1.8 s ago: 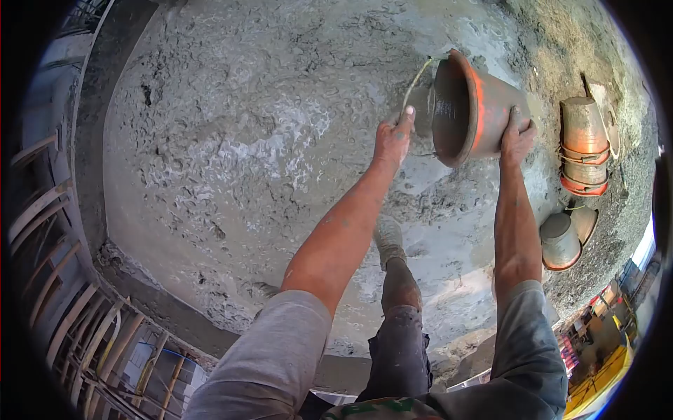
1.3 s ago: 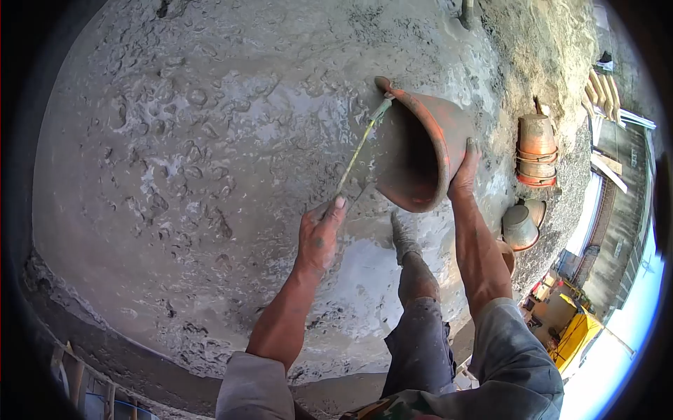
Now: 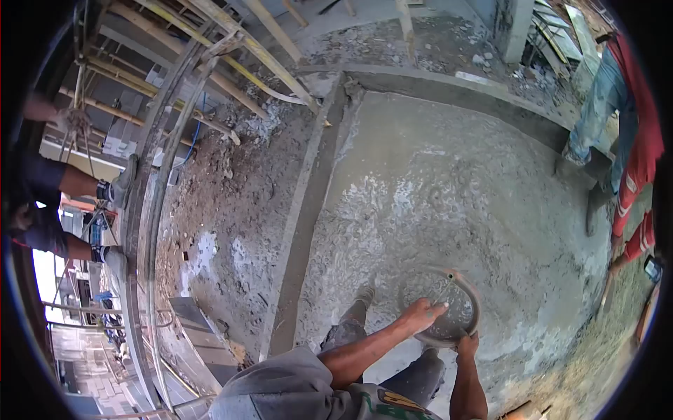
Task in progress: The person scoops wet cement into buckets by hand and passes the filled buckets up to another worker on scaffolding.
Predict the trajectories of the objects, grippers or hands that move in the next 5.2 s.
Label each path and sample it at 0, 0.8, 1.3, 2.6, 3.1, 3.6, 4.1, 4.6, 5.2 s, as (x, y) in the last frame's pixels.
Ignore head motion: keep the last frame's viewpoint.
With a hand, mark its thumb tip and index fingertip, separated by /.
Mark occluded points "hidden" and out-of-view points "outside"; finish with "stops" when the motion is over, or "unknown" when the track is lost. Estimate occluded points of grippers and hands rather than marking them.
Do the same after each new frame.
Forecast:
cement-coated orange bucket: (439, 307) (86, 192) (46, 160) hidden hidden hidden hidden hidden hidden
cement-coated orange bucket: outside outside outside outside (481, 400) (489, 337) (445, 252) (436, 250) (414, 268)
left hand: (447, 306)/(434, 319) (45, 151)/(59, 159) (29, 172)/(36, 158) (452, 410)/(459, 401) (497, 375)/(488, 375) (457, 319)/(449, 323) (405, 236)/(394, 239) (437, 277)/(434, 274) (413, 255)/(398, 274)
right hand: (462, 330)/(468, 324) (113, 169)/(127, 158) (294, 217)/(307, 201) outside (467, 416)/(473, 419) (468, 346)/(484, 355) (408, 264)/(429, 273) (427, 282)/(425, 281) (448, 294)/(446, 294)

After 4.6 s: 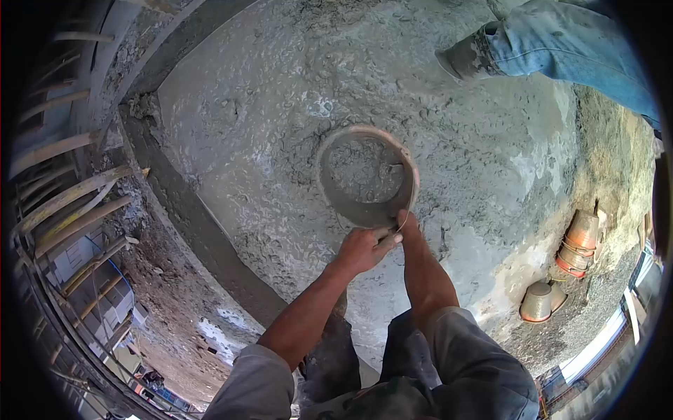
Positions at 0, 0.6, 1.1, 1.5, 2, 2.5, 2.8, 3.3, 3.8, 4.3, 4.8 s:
cement-coated orange bucket: (367, 177) outside hidden (89, 377) hidden hidden hidden hidden hidden hidden hidden
grey cement-coated bucket: (536, 302) (536, 302) (536, 302) (536, 302) (536, 302) (536, 302) (536, 302) (536, 302) (536, 302) (533, 299) (502, 284)
grey cement-coated bucket: (556, 297) (556, 297) (556, 297) (556, 297) (556, 297) (556, 297) (556, 297) (556, 297) (554, 304) (536, 309) (559, 336)
left hand: (399, 238)/(391, 232) (329, 310)/(337, 333) unknown
right hand: (392, 212)/(388, 211) (433, 251)/(430, 246) outside unknown

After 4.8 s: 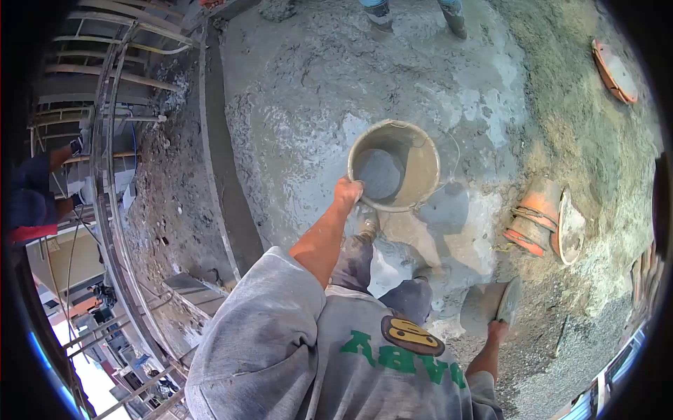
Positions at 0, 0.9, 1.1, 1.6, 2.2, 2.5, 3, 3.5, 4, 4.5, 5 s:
grey cement-coated bucket: (393, 166) (260, 144) (277, 108) (299, 40) (283, 40) (280, 40) (241, 108) (243, 137) (249, 108) (242, 119) (239, 109)
grey cement-coated bucket: (491, 307) (441, 132) (438, 122) (424, 88) stops
left hand: (360, 184)/(359, 180) (236, 167)/(239, 167) (246, 115)/(247, 119) (248, 34)/(251, 37) outside/(261, 1) (217, 9)/(218, 19) (232, 90)/(232, 96) (214, 122)/(216, 122) (217, 101)/(220, 104) (217, 104)/(219, 108) (209, 96)/(210, 101)
right hand: (497, 324)/(499, 324) (454, 120)/(458, 121) (434, 127)/(437, 126) outside (293, 31)/(308, 28) (298, 23)/(310, 22) (374, 69)/(381, 76) (333, 19)/(342, 25) (343, 40)/(350, 48) (344, 45)/(354, 48) (354, 50)/(362, 54)

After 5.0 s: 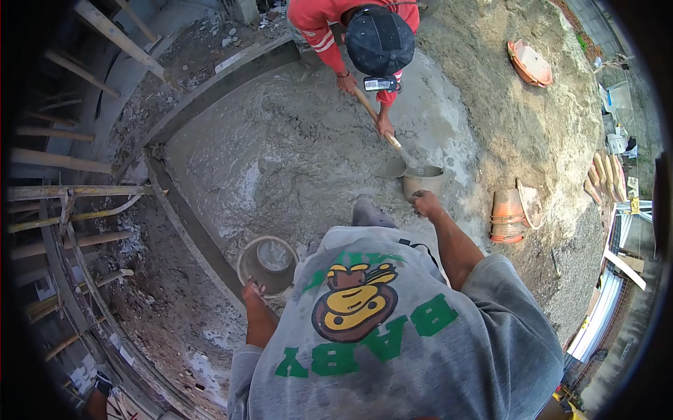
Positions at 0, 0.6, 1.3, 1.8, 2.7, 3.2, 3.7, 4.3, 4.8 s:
grey cement-coated bucket: (267, 265) (268, 255) (275, 267) (291, 277) (300, 283) (296, 274) (280, 267) (277, 261) (284, 264)
left hand: (250, 276)/(254, 280) (253, 265)/(256, 269) (259, 278)/(263, 281) (266, 287)/(269, 289) (281, 295)/(282, 297) (271, 288)/(276, 290) (257, 279)/(263, 281) (256, 276)/(259, 278) (259, 273)/(264, 277)
right hand: (411, 201)/(412, 198) (416, 211)/(416, 210) (417, 209)/(417, 210) (446, 233)/(444, 233) (444, 219)/(443, 216) (446, 221)/(444, 219) (426, 220)/(425, 218) (428, 215)/(427, 214) (434, 214)/(432, 213)

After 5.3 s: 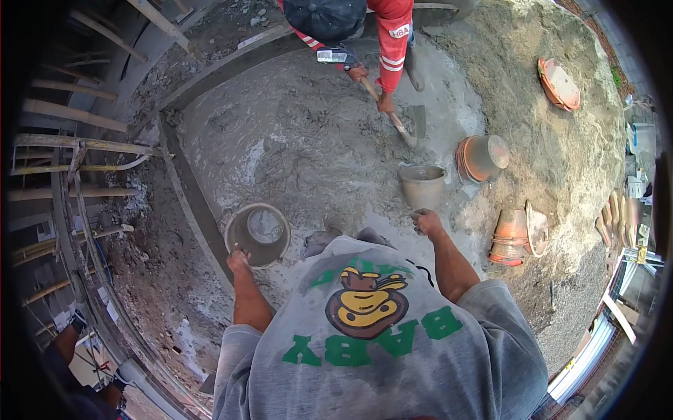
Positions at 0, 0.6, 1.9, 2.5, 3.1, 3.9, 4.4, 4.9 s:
grey cement-coated bucket: (258, 235) (271, 280) (256, 278) (262, 312) (250, 275) (256, 298) (254, 284) (255, 286)
left hand: (236, 242)/(241, 246) (252, 299)/(255, 298) (241, 292)/(245, 292) (247, 312)/(248, 312) (238, 290)/(241, 291) (240, 302)/(242, 301) (238, 292)/(242, 293) (240, 292)/(243, 292)
right hand: (413, 217)/(413, 215) (425, 224)/(426, 222) (396, 248)/(397, 242) (387, 252)/(389, 248) (389, 255)/(389, 253) (391, 256)/(390, 253) (393, 254)/(393, 251) (395, 260)/(396, 257)

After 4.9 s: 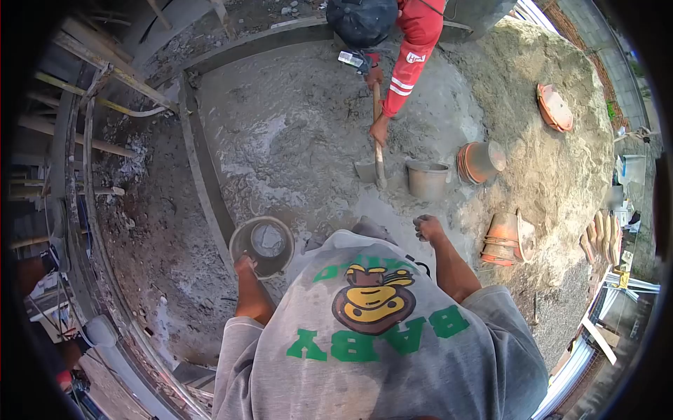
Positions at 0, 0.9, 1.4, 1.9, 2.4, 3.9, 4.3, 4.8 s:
grey cement-coated bucket: (262, 247) (265, 246) (264, 242) (268, 243) (276, 251) (267, 295) (270, 289) (265, 293)
left hand: (245, 251)/(247, 252) (247, 250)/(249, 253) (250, 246)/(250, 250) (253, 248)/(254, 253) (259, 260)/(260, 261) (250, 287)/(253, 291) stops
right hand: (416, 223)/(415, 221) (416, 221)/(415, 220) (413, 219)/(411, 218) (412, 228)/(412, 227) (417, 258)/(415, 251) (383, 335)/(383, 334) stops

